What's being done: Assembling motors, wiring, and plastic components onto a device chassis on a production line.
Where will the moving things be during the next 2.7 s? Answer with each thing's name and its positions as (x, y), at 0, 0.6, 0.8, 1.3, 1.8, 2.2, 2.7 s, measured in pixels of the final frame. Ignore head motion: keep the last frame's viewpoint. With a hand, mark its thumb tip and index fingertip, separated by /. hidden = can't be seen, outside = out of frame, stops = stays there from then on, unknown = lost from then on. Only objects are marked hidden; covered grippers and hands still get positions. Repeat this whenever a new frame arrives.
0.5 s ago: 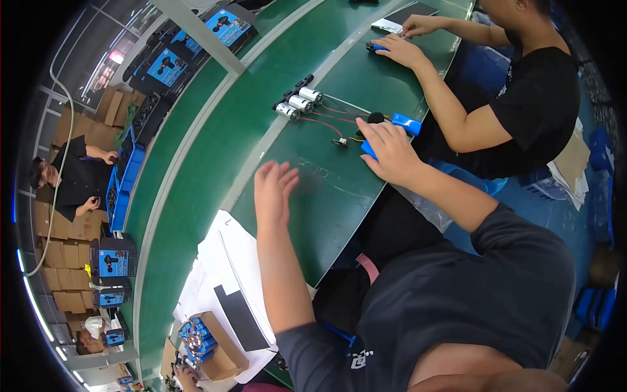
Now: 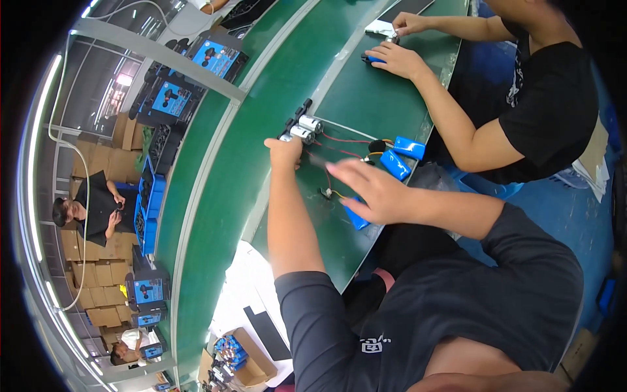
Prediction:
silver motor with wired board and blue battery: (301, 132) (283, 142) (283, 144) (257, 189) (239, 242) (237, 235) (240, 244)
small black foam strip: (317, 161) (286, 104) (286, 104) (281, 107) (292, 216) (288, 238) (257, 212)
left hand: (295, 137)/(275, 144) (285, 139)/(256, 145) (291, 139)/(262, 145) (250, 190)/(253, 184) (234, 242)/(237, 233) (236, 234)/(240, 223) (241, 232)/(247, 227)
right hand: (347, 197)/(329, 165) (301, 140)/(291, 106) (301, 142)/(293, 105) (301, 143)/(288, 109) (330, 239)/(297, 220) (329, 258)/(293, 243) (264, 209)/(265, 205)

